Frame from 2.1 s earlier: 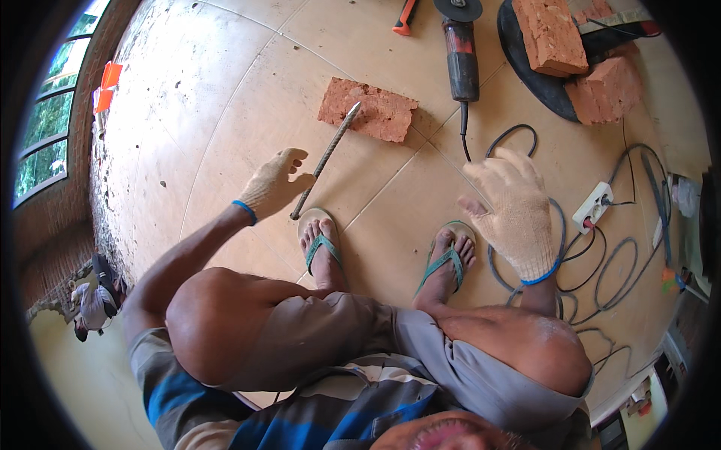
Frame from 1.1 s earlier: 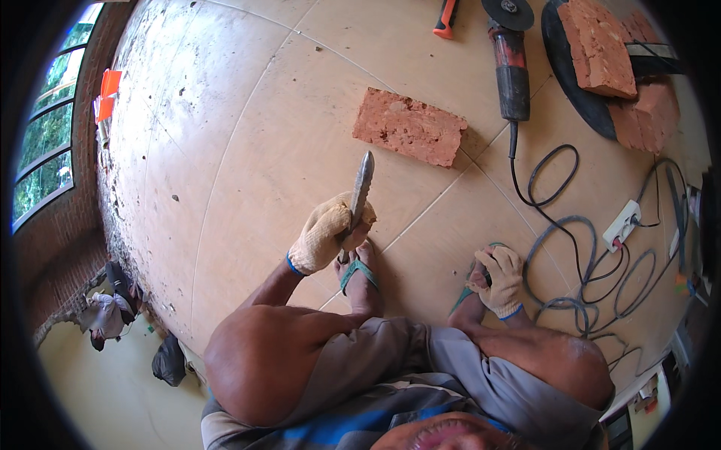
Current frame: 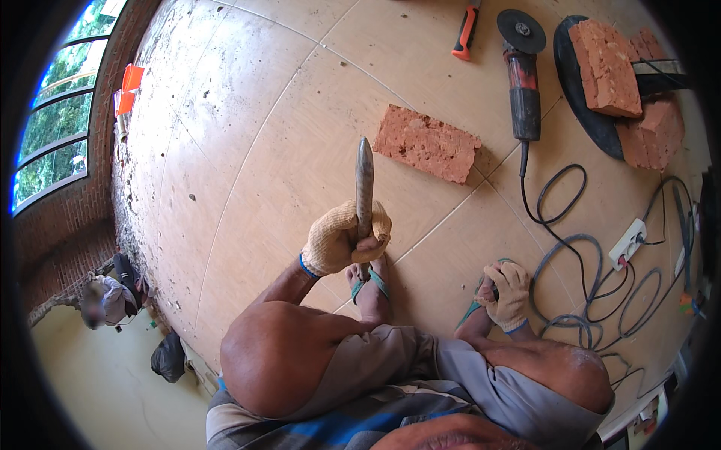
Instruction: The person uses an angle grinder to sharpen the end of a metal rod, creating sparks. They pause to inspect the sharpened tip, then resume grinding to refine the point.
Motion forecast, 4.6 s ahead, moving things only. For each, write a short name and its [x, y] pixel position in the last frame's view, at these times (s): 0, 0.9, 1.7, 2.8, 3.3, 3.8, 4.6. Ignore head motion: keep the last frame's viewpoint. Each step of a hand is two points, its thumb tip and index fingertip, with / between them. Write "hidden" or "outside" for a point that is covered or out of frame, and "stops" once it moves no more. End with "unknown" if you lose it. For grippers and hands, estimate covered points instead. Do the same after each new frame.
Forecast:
pointed metal rebar rod: [365, 216] [349, 177] [350, 178] [344, 191] [339, 186] [341, 179] [366, 216]
left hand: [357, 210]/[367, 240] [356, 185]/[357, 186] [336, 178]/[360, 149] [323, 186]/[369, 187] [324, 189]/[359, 179] [340, 183]/[356, 167] [365, 227]/[372, 211]
right hand: [475, 295]/[489, 269] [476, 295]/[490, 269] [475, 294]/[490, 269] [475, 295]/[489, 269] [479, 290]/[489, 269] [480, 291]/[489, 270] [464, 295]/[470, 263]

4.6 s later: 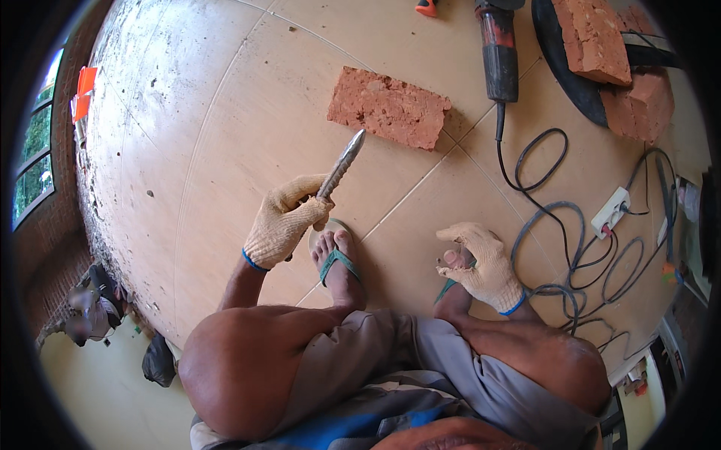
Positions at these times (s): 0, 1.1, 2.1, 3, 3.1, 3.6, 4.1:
pointed metal rebar rod: [323, 193] [310, 192] [280, 190] [246, 178] [245, 181] [249, 183] [253, 183]
left hand: [323, 206]/[331, 187] [322, 199]/[310, 189] [293, 194]/[284, 174] [236, 177]/[257, 160] [233, 181]/[258, 163] [240, 188]/[263, 166] [251, 192]/[262, 167]
right hand: [441, 272]/[445, 237] [451, 255]/[452, 233] [448, 252]/[453, 231] stops

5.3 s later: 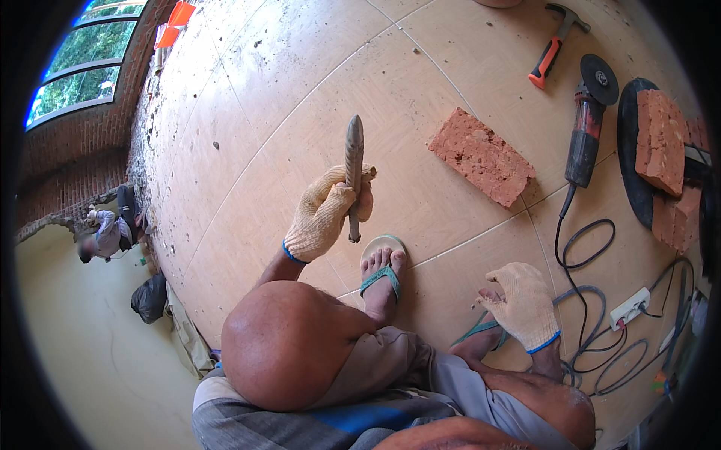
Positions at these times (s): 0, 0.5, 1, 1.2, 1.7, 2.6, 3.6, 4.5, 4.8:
pointed metal rebar rod: [354, 182] [350, 193] [349, 192] [349, 183] [339, 160] [345, 166] [355, 162] [388, 197] [385, 207]
left hand: [346, 182]/[369, 173] [335, 180]/[370, 184] [333, 184]/[367, 189] [339, 187]/[362, 175] [345, 168]/[345, 154] [343, 169]/[356, 162] [331, 144]/[374, 149] [373, 171]/[403, 199] [363, 189]/[399, 226]
right hand: [481, 297]/[495, 280] [481, 297]/[494, 280] [482, 296]/[495, 280] [482, 297]/[495, 280] [480, 297]/[494, 279] [479, 296]/[493, 279] [479, 297]/[492, 279] [486, 320]/[500, 276] [493, 307]/[540, 247]

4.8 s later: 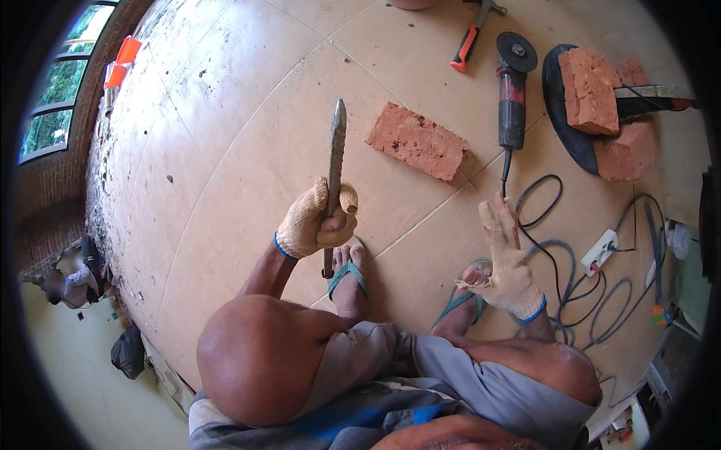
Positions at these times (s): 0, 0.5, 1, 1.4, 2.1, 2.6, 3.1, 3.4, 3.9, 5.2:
pointed metal rebar rod: [333, 193] [323, 201] [305, 203] [306, 192] [283, 183] [282, 182] [296, 152] [305, 146] [298, 147] [396, 189]
left hand: [311, 180]/[350, 210] [301, 200]/[339, 229] [285, 200]/[313, 246] [288, 198]/[324, 214] [256, 192]/[307, 191] [251, 186]/[311, 191] [294, 149]/[320, 140] [312, 142]/[315, 136] [307, 136]/[308, 138] [391, 156]/[409, 153]
right hand: [458, 272]/[487, 205] [499, 246]/[520, 262] [496, 256]/[518, 271] [524, 245]/[542, 260] [560, 241]/[575, 250] [567, 244]/[581, 249] [572, 248]/[586, 249] [574, 251]/[589, 249] [576, 253]/[591, 246] [404, 292]/[409, 273]

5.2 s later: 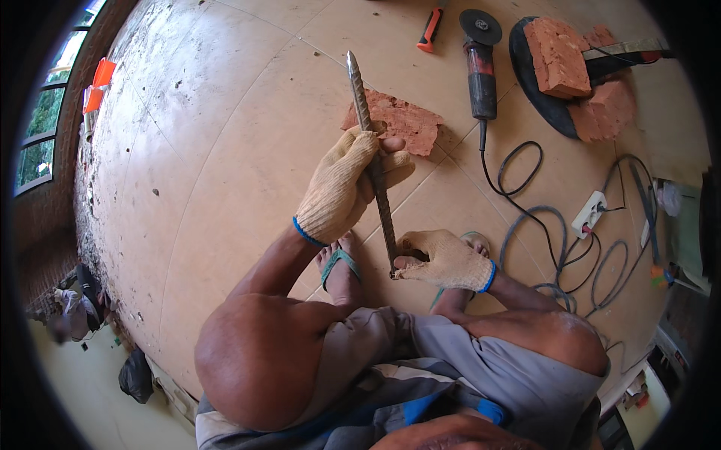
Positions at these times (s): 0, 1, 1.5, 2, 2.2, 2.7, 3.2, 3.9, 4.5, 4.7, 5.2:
pointed metal rebar rod: [374, 166] [383, 166] [386, 169] [384, 184] [383, 183] [384, 176] [394, 174] [392, 183] [403, 197] [405, 199] [412, 203]
left hand: [364, 133]/[382, 129] [368, 140]/[394, 130] [370, 148]/[405, 142] [363, 175]/[420, 166] [361, 177]/[421, 168] [370, 164]/[412, 150] [392, 169]/[399, 151] [401, 193]/[396, 174] [419, 215]/[406, 195] [418, 219]/[407, 197] [425, 222]/[407, 202]
right hand: [395, 270]/[399, 252] [385, 278]/[402, 259] [382, 280]/[403, 259] [386, 259]/[405, 244] [387, 259]/[406, 244] [390, 258]/[406, 248] [388, 276]/[397, 262] [386, 275]/[392, 256] [402, 219]/[401, 205] [402, 215]/[401, 202] [394, 223]/[398, 211]

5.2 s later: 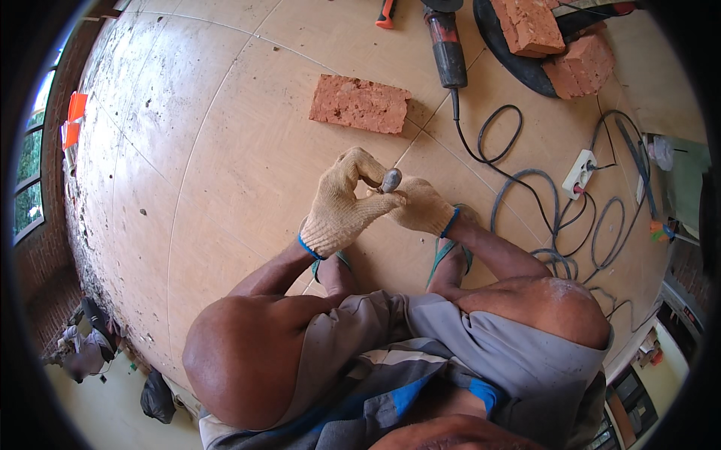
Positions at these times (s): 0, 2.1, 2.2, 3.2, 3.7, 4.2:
pointed metal rebar rod: [389, 183] [376, 174] [376, 174] [394, 195] [388, 196] [383, 187]
left hand: [402, 201]/[381, 183] [389, 191]/[367, 177] [389, 191]/[367, 177] [400, 208]/[404, 182] [398, 207]/[401, 181] [394, 197]/[395, 171]

